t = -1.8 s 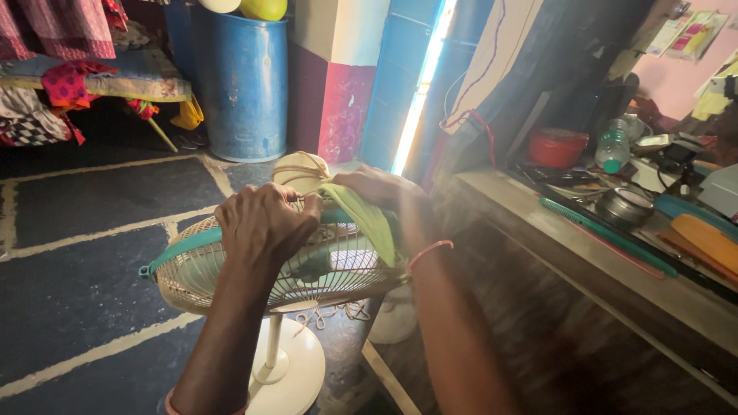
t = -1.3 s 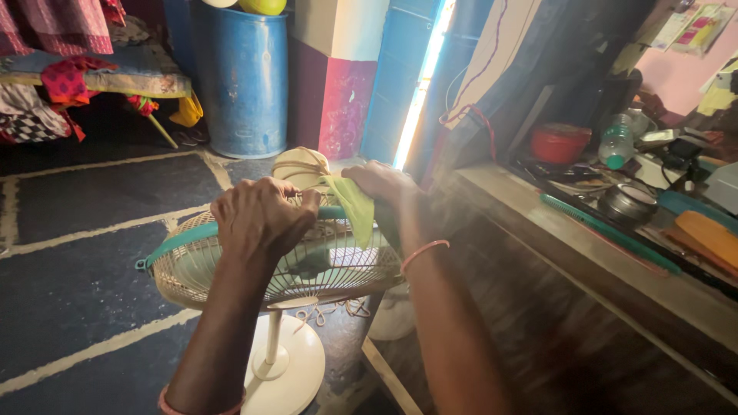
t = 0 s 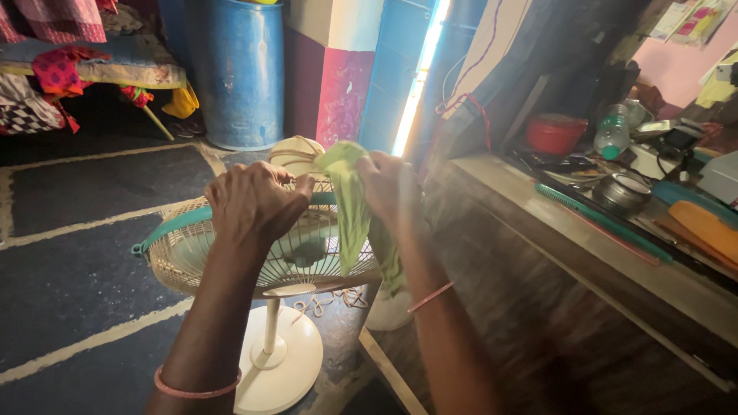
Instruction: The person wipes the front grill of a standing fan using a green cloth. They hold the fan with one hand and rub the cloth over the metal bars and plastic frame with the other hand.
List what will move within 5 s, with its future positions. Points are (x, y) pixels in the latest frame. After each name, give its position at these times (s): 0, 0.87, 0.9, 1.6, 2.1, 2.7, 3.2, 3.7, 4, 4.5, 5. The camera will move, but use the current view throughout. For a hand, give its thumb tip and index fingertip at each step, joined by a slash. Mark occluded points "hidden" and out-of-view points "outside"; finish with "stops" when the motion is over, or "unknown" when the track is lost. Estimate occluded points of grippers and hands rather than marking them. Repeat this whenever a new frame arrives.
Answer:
green cloth: (352, 198) (410, 214) (410, 214) (366, 190) (389, 202) (390, 194) (331, 190) (392, 184) (310, 187) (411, 191) (323, 189)
left hand: (310, 183)/(287, 179) (301, 178)/(284, 177) (301, 178)/(284, 177) (309, 176)/(285, 177) (303, 173)/(283, 181) (301, 178)/(281, 200) (301, 174)/(279, 181) (301, 178)/(279, 192) (296, 175)/(280, 188) (298, 181)/(282, 181) (303, 164)/(280, 183)
right hand: (367, 156)/(364, 165) (431, 204)/(424, 192) (432, 205)/(425, 194) (383, 194)/(378, 177) (400, 195)/(394, 180) (405, 189)/(396, 172) (351, 201)/(351, 177) (416, 162)/(404, 159) (327, 171)/(322, 164) (418, 192)/(407, 187) (323, 224)/(325, 186)

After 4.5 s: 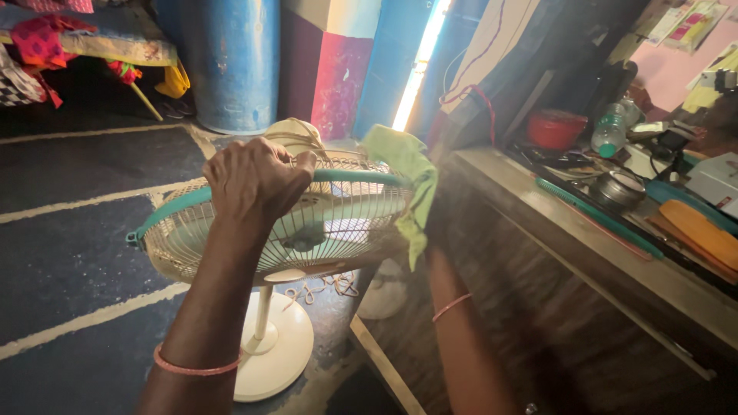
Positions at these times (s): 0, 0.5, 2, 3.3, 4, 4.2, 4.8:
green cloth: (413, 179) (331, 170) (402, 195) (347, 173) (340, 174) (375, 163) (387, 165)
left hand: (304, 163)/(286, 162) (310, 145)/(285, 164) (310, 167)/(285, 167) (329, 194)/(283, 166) (323, 186)/(277, 162) (313, 189)/(266, 160) (313, 185)/(266, 159)
right hand: (420, 180)/(409, 175) (330, 206)/(334, 167) (394, 193)/(413, 168) (364, 191)/(364, 159) (327, 198)/(345, 159) (374, 192)/(375, 173) (369, 206)/(377, 185)

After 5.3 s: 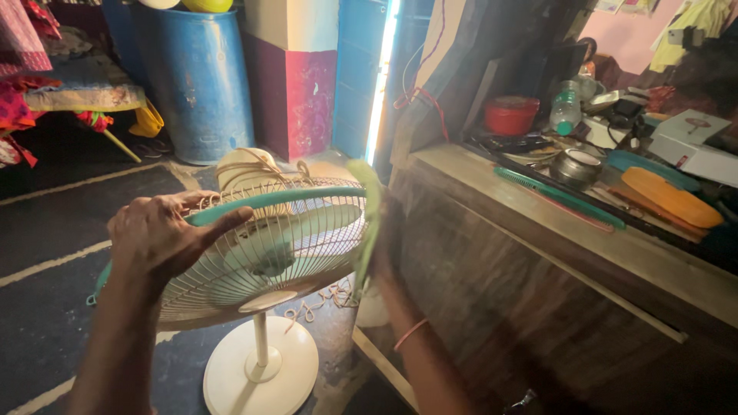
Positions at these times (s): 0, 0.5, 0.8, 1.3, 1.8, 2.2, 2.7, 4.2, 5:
green cloth: (369, 213) (258, 216) (327, 211) (282, 205) (274, 200) (273, 193) (277, 199) (273, 201) (286, 188)
left hand: (247, 221)/(208, 199) (245, 221)/(207, 194) (253, 228)/(211, 201) (261, 231)/(219, 201) (262, 236)/(217, 202) (260, 238)/(216, 204) (260, 238)/(218, 205) (259, 240)/(216, 205) (250, 226)/(206, 198)
right hand: (361, 195)/(357, 187) (256, 193)/(255, 181) (306, 180)/(305, 172) (247, 175)/(271, 185) (231, 171)/(247, 186) (262, 176)/(282, 178) (257, 176)/(279, 187) (276, 164)/(283, 183) (291, 210)/(300, 193)

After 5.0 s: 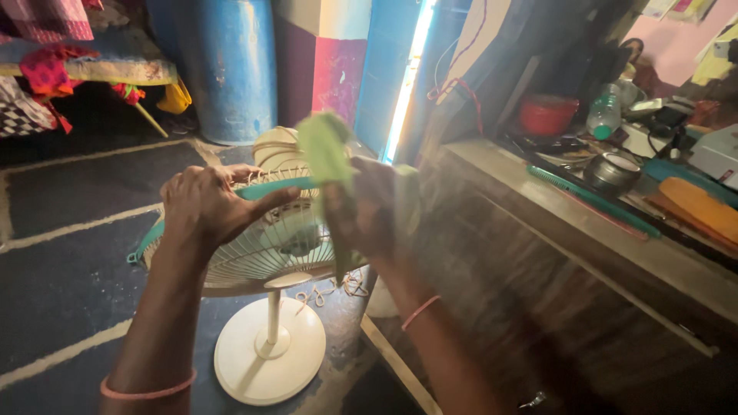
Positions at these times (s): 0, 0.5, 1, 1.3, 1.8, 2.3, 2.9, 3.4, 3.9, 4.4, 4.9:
green cloth: (332, 167) (390, 172) (374, 175) (300, 174) (309, 184) (329, 180) (334, 241) (322, 194) (377, 177) (310, 172) (353, 164)
left hand: (294, 202)/(251, 173) (294, 198)/(252, 170) (297, 202)/(254, 174) (297, 181)/(259, 170) (282, 170)/(257, 184) (262, 160)/(254, 189) (264, 159)/(260, 169) (264, 161)/(259, 167) (265, 165)/(260, 171) (257, 169)/(258, 175) (256, 170)/(256, 170)
right hand: (335, 189)/(344, 173) (394, 183)/(392, 175) (387, 166)/(387, 165) (301, 194)/(309, 171) (304, 173)/(313, 158) (329, 159)/(332, 153) (311, 270)/(321, 237) (295, 235)/(314, 197) (389, 163)/(389, 161) (306, 177)/(314, 164) (360, 170)/(362, 166)

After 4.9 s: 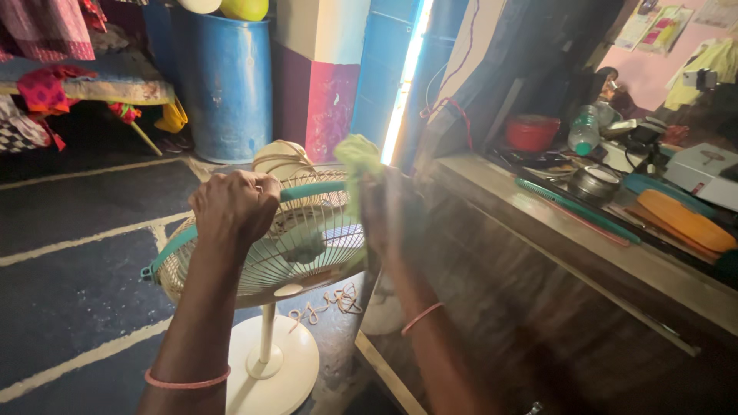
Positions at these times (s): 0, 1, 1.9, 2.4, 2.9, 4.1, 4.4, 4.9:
green cloth: (360, 173) (329, 180) (309, 186) (313, 211) (334, 213) (251, 234) (309, 216) (234, 236)
left hand: (268, 177)/(266, 178) (270, 179)/(270, 179) (268, 180)/(269, 185) (263, 176)/(257, 186) (318, 192)/(305, 176) (259, 220)/(249, 192) (347, 217)/(331, 182) (220, 228)/(224, 193)
right hand: (367, 177)/(368, 175) (325, 187)/(328, 170) (304, 190)/(315, 179) (346, 172)/(341, 165) (367, 172)/(350, 163) (361, 183)/(351, 170) stops

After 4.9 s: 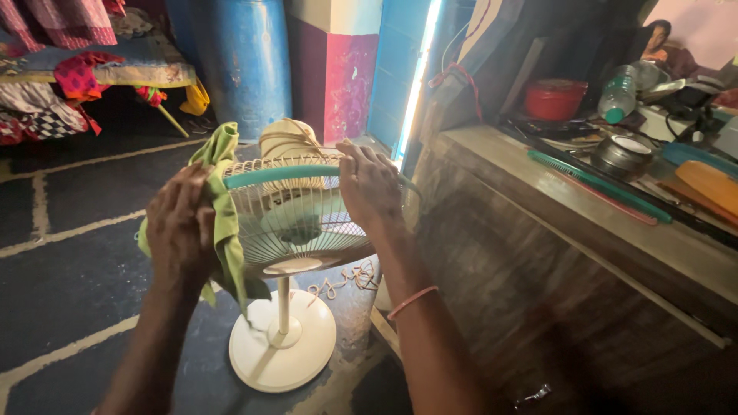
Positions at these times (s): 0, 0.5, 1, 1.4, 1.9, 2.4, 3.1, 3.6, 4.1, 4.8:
green cloth: (219, 213) (284, 208) (221, 223) (278, 194) (196, 225) (262, 191) (223, 204) (221, 202) (215, 209) (194, 236)
left hand: (203, 206)/(207, 170) (318, 166)/(308, 150) (191, 179)/(208, 166) (320, 192)/(315, 149) (168, 210)/(167, 189) (305, 206)/(301, 158) (254, 210)/(242, 170) (240, 196)/(228, 166) (235, 198)/(224, 161) (163, 209)/(170, 188)

